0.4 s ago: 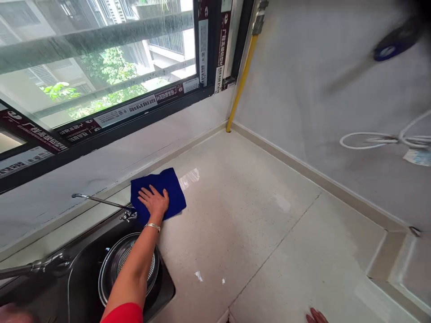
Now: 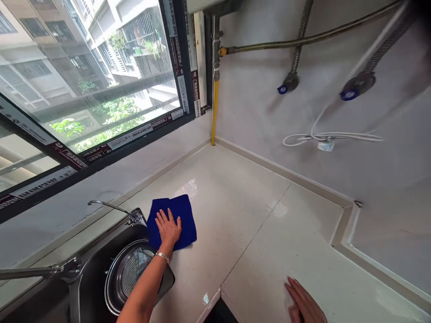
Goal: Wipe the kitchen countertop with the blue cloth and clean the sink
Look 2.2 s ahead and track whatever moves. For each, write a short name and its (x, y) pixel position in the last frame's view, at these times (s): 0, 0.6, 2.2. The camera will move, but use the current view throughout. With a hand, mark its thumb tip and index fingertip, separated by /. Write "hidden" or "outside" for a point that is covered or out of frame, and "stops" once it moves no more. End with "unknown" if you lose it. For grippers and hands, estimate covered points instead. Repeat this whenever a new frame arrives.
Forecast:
blue cloth: (172, 223) (224, 279) (162, 204)
left hand: (177, 218)/(167, 210) (240, 277)/(232, 255) (168, 197)/(162, 191)

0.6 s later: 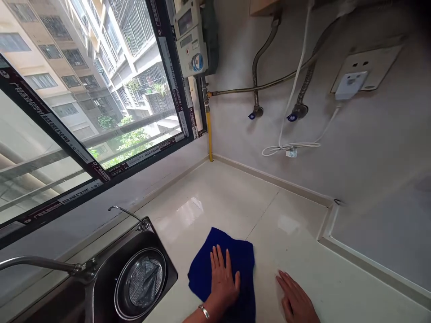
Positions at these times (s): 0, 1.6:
blue cloth: (222, 274) (168, 213)
left hand: (237, 273)/(228, 251) (173, 206)/(168, 201)

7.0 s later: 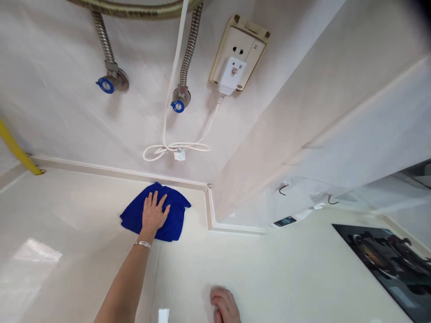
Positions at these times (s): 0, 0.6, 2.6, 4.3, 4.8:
blue cloth: (156, 212) (164, 308) outside (142, 314) (146, 304)
left hand: (169, 205)/(166, 194) (178, 299)/(179, 276) outside/(103, 311) (116, 310)/(119, 288) (108, 296)/(106, 280)
right hand: (221, 310)/(212, 307) (220, 314)/(212, 309) outside unknown

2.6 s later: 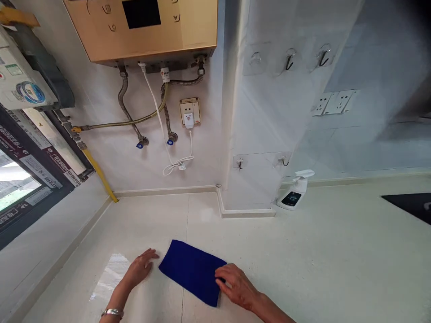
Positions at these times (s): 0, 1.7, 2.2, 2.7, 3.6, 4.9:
blue cloth: (193, 271) (180, 266) (183, 265) (182, 265) (178, 290) (176, 292)
left hand: (152, 262)/(158, 258) (164, 259)/(165, 251) (160, 255)/(158, 249) (163, 255)/(164, 250) outside (141, 318)/(147, 318)

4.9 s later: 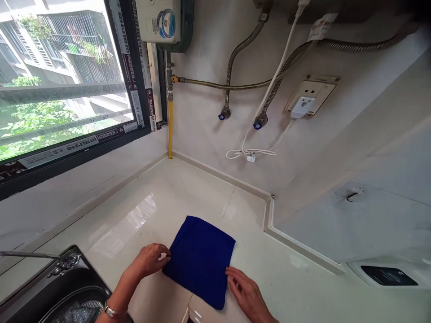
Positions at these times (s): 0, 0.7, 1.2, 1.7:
blue cloth: (200, 259) (200, 253) (218, 218) (216, 257)
left hand: (169, 257)/(171, 260) (188, 212)/(187, 213) (184, 228)/(184, 228) unknown
right hand: (229, 280)/(224, 276) (230, 235)/(230, 236) (247, 249)/(241, 243) (249, 285)/(245, 281)

